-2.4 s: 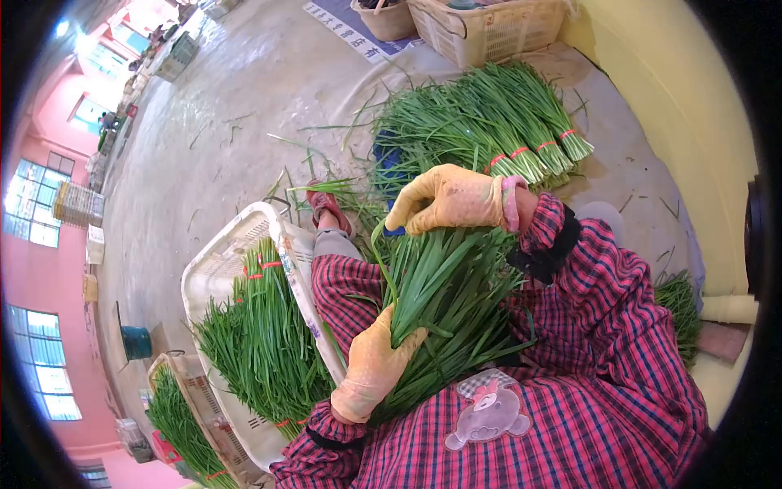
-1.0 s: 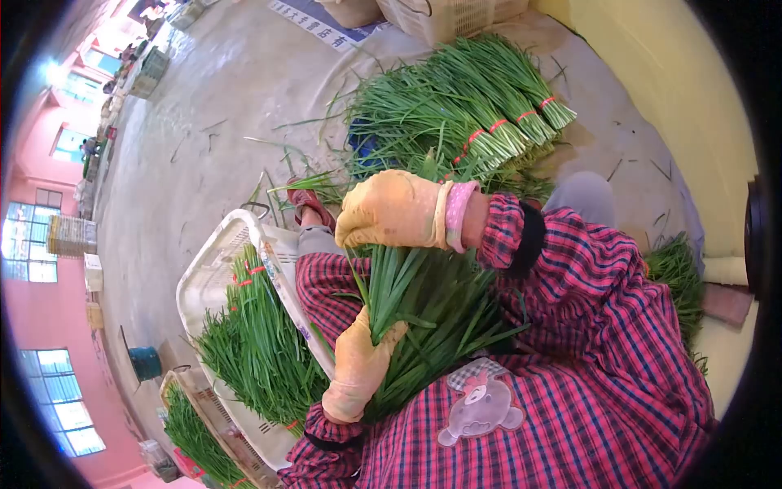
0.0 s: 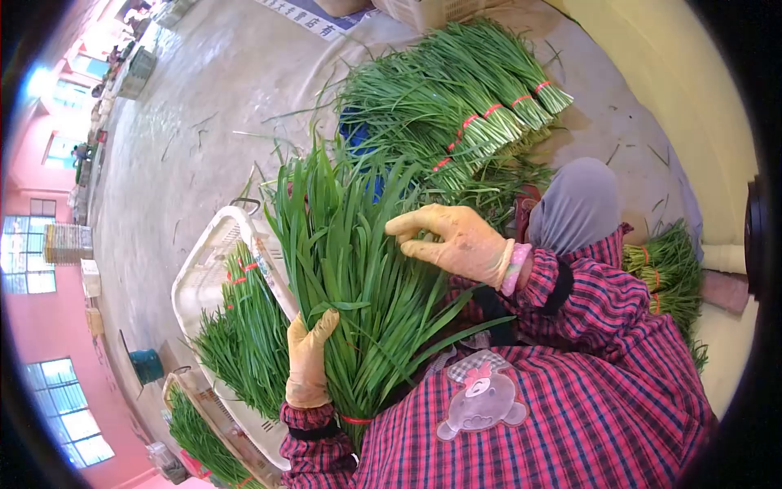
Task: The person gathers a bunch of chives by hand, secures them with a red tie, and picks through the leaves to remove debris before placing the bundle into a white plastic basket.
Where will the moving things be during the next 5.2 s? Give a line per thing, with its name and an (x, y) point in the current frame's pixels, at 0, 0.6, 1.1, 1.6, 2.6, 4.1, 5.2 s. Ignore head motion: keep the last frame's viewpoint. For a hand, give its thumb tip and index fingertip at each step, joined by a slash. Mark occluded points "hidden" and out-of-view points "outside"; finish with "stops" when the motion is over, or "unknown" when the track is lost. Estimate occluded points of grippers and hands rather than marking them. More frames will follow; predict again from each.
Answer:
bunch of chives with red tie: (354, 293) (357, 294) (356, 293) (345, 294) (349, 299) (414, 194) (388, 160)
left hand: (333, 311)/(336, 299) (335, 309)/(337, 298) (333, 309)/(335, 296) (335, 310)/(335, 295) (338, 313)/(335, 293) (371, 264)/(375, 238) (406, 229)/(384, 204)
right hand: (410, 248)/(396, 227) (400, 240)/(400, 239) (390, 280)/(381, 268) (379, 319)/(363, 300) (361, 324)/(368, 323) (443, 171)/(406, 186) (422, 190)/(410, 174)

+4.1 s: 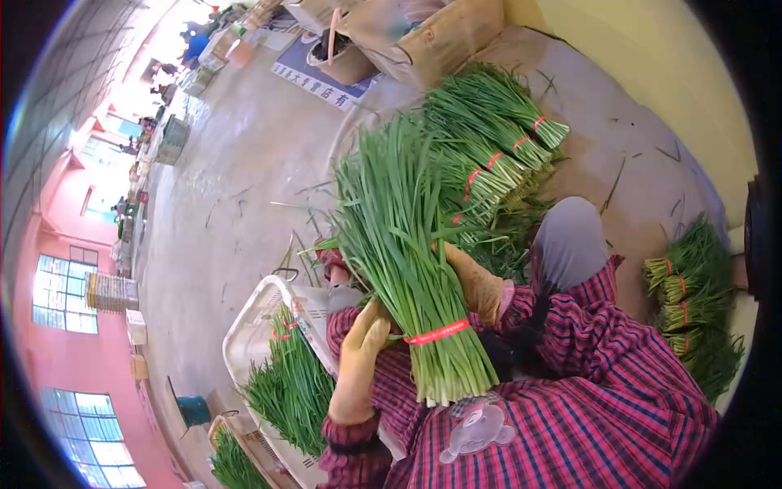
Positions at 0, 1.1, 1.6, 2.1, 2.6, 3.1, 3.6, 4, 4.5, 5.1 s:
bunch of chives with red tie: (409, 263) (386, 239) (380, 251) (327, 273) (365, 250) (360, 263) (387, 257) (404, 260) (333, 303) (331, 290)
left hand: (377, 319)/(384, 299) (406, 290)/(389, 272) (358, 293)/(349, 280) (308, 292)/(304, 280) (349, 306)/(318, 276) (369, 287)/(342, 273) (341, 294)/(334, 277) (413, 357)/(366, 318) (373, 314)/(336, 287) (381, 312)/(340, 283)
right hand: (430, 241)/(404, 256) (409, 261)/(404, 248) (418, 245)/(403, 243) (402, 321)/(388, 290) (414, 287)/(397, 284) (392, 306)/(388, 265) (422, 249)/(415, 249) (440, 230)/(415, 240) (432, 272)/(430, 283) (413, 340)/(393, 248)

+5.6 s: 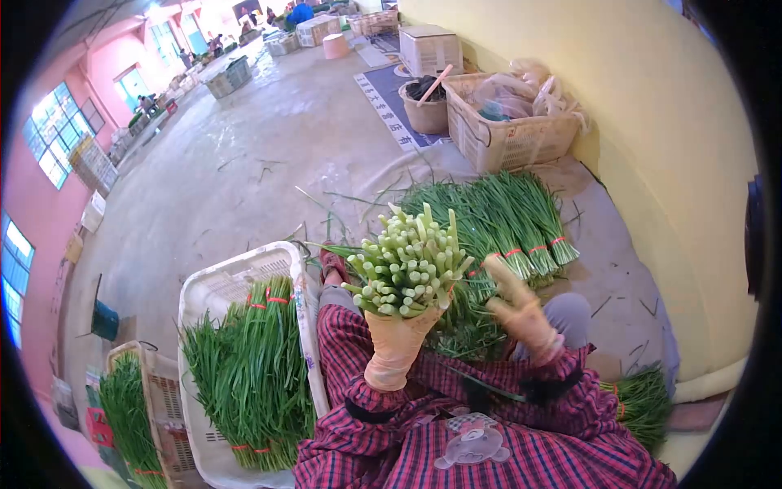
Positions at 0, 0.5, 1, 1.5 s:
bunch of chives with red tie: (413, 275) (435, 288) (436, 296) (428, 288)
single chive stalk: hidden hidden (450, 290) (574, 229)
left hand: (443, 295)/(418, 261) (468, 311)/(432, 271) (463, 315)/(428, 280) (449, 309)/(421, 281)
right hand: (483, 309)/(490, 256) (467, 300)/(474, 282) (460, 298)/(464, 290) (684, 156)/(669, 145)

